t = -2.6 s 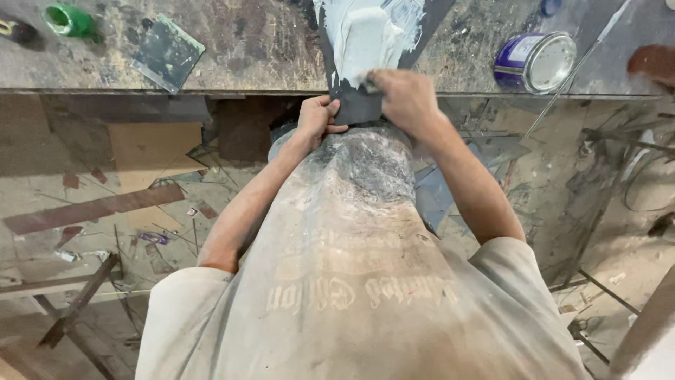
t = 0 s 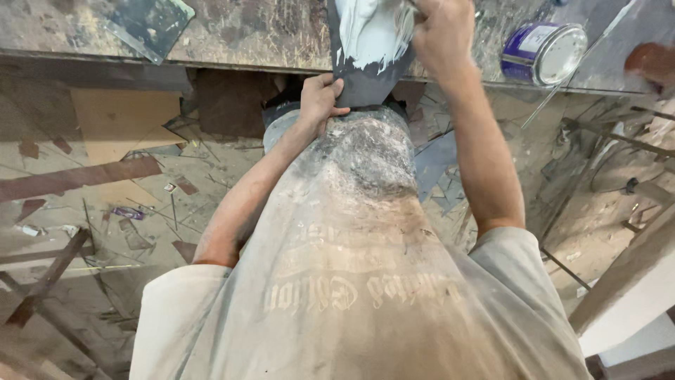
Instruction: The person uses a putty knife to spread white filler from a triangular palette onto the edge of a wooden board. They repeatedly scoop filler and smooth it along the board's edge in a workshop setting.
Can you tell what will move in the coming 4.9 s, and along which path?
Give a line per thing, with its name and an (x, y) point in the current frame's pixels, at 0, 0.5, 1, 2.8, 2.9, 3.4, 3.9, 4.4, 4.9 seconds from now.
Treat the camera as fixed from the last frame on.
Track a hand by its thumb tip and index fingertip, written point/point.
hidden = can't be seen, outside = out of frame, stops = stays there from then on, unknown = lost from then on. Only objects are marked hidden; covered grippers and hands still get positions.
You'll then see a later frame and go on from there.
dark triangular palette with white filler: (371, 37) (368, 46) (359, 52) (369, 44) (366, 50) (371, 36) (373, 43) stops
flat metal putty scraper: (409, 8) (394, 26) (380, 42) hidden (357, 28) (388, 6) (387, 76) (373, 72) (374, 89)

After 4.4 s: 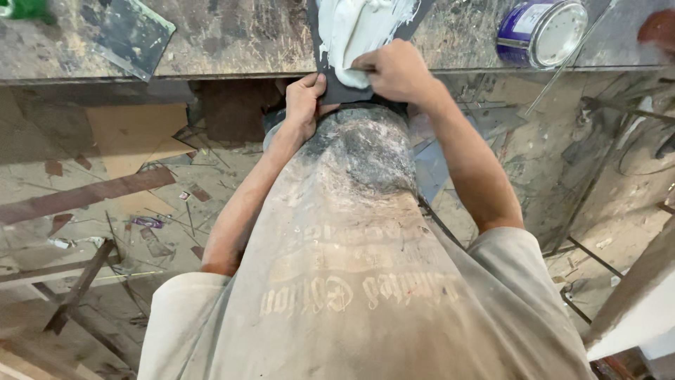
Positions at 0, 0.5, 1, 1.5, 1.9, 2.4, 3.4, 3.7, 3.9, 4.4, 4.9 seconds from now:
dark triangular palette with white filler: (361, 30) (363, 34) (359, 34) (358, 40) (366, 26) (366, 32) (347, 39) (335, 70) (346, 57) (355, 53) (333, 46)
flat metal putty scraper: (361, 68) (364, 85) (353, 72) (362, 82) (340, 56) (349, 82) (360, 36) (361, 58) (362, 72) (352, 93) (399, 86)
left hand: (324, 73)/(334, 76) (326, 73)/(334, 73) (325, 75)/(333, 75) (323, 79)/(332, 79) (325, 86)/(334, 77) (327, 87)/(333, 76) (316, 86)/(320, 77) (318, 87)/(324, 75) (320, 86)/(325, 76) (318, 89)/(326, 81) (319, 89)/(318, 71)
right hand: (376, 76)/(358, 61) (376, 95)/(361, 80) (378, 78)/(354, 68) (369, 103)/(356, 76) (362, 67)/(347, 47) (371, 89)/(350, 78) (377, 56)/(357, 44) unknown

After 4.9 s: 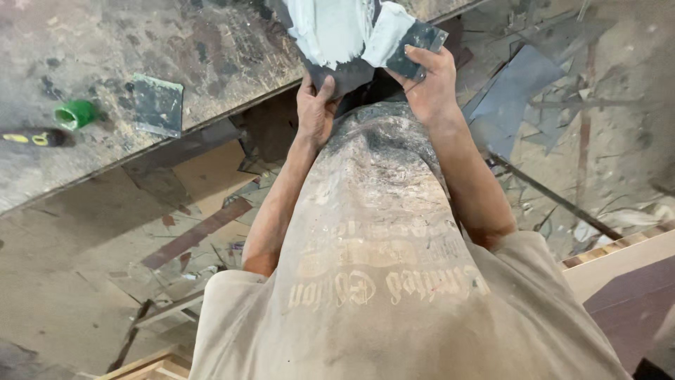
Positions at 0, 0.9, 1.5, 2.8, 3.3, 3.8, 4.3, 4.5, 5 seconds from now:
dark triangular palette with white filler: (329, 30) outside outside outside outside outside outside outside outside
flat metal putty scraper: (405, 42) (504, 126) (642, 181) (646, 214) (659, 241) (664, 193) outside (647, 183) outside
left hand: (328, 78)/(325, 60) (274, 103)/(266, 83) (419, 97)/(427, 64) outside outside outside outside outside outside
right hand: (411, 52)/(404, 38) (507, 139)/(507, 125) (630, 193)/(648, 182) (632, 206)/(652, 208) (644, 239)/(664, 243) (647, 189)/(671, 196) outside (645, 196)/(640, 190) outside

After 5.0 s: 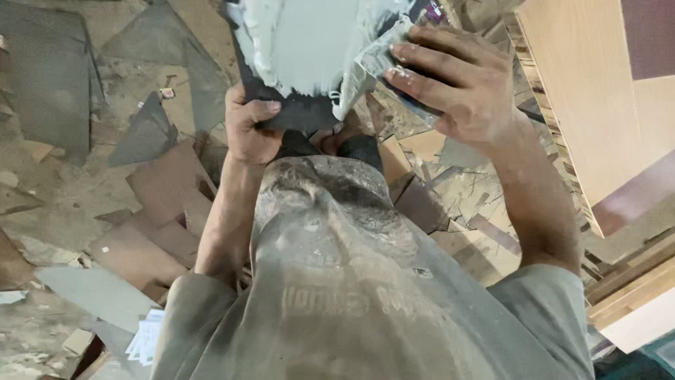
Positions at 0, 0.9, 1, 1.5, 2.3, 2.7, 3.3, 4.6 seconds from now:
dark triangular palette with white filler: (311, 44) (336, 15) (339, 9) (346, 10) outside outside outside outside
flat metal putty scraper: (395, 61) (406, 81) (394, 65) (361, 68) (372, 37) (372, 40) (434, 88) (521, 84)
left hand: (275, 108)/(278, 92) (306, 53)/(306, 41) (314, 47)/(313, 33) (325, 38)/(327, 30) (335, 40)/(337, 30) (333, 41)/(335, 35) outside outside
right hand: (415, 93)/(404, 78) (407, 87)/(402, 74) (396, 75)/(394, 61) (369, 76)/(363, 61) (363, 62)/(368, 49) (365, 66)/(370, 52) (430, 93)/(439, 86) (515, 95)/(538, 95)

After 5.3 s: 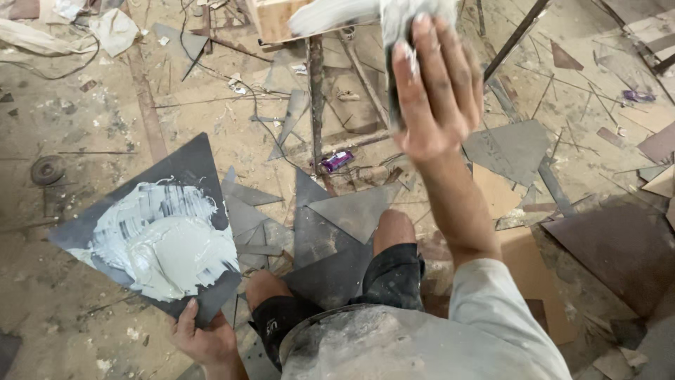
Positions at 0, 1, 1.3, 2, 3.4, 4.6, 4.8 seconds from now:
dark triangular palette with white filler: (160, 232) (187, 225) (188, 226) (193, 224) (266, 188) (215, 199) (219, 201)
flat metal putty scraper: (413, 37) (382, 41) (273, 95) (411, 19) (371, 164) (532, 31) outside
left hand: (192, 303)/(180, 286) (212, 297)/(202, 280) (213, 298)/(199, 279) (208, 294)/(203, 282) (283, 262)/(277, 271) (256, 277)/(248, 280) (257, 281)/(252, 282)
right hand: (391, 71)/(395, 51) (386, 60)/(401, 24) (292, 126)/(296, 91) (415, 54)/(405, 27) (386, 172)/(375, 166) (513, 66)/(527, 55) (455, 47)/outside

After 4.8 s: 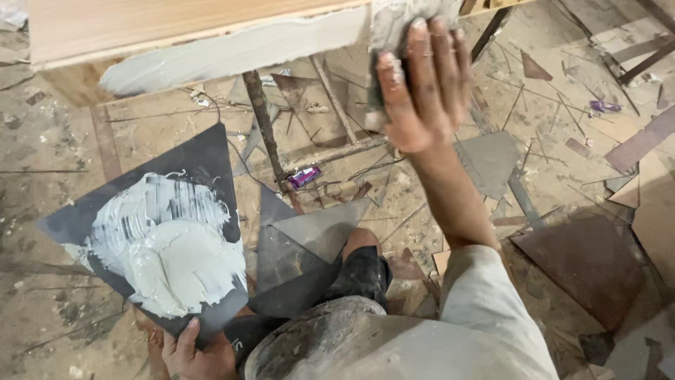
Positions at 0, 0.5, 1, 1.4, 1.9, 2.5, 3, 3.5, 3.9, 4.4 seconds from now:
dark triangular palette with white filler: (163, 237) (182, 236) (188, 233) (180, 238) (201, 225) (195, 235) (180, 241) (206, 245) (223, 256) (206, 237)
flat metal putty scraper: (406, 44) (385, 93) (389, 42) (225, 156) (444, 32) (501, 65) (363, 75) (317, 202) (263, 256) (296, 285)
left hand: (206, 319)/(199, 322) (208, 312)/(197, 296) (216, 308)/(211, 303) (214, 311)/(211, 308) (219, 300)/(219, 299) (217, 308)/(212, 305) (205, 313)/(204, 308) (228, 318)/(227, 329) (250, 321)/(250, 318) (234, 336)/(225, 328)
right hand: (376, 97)/(385, 47) (386, 105)/(387, 91) (380, 83)/(398, 50) (256, 204)/(259, 160) (410, 77)/(421, 49) (487, 87)/(506, 68) (330, 135)/(359, 83) (327, 212)/(321, 207) (280, 251)/(261, 257) (305, 282)/(292, 281)

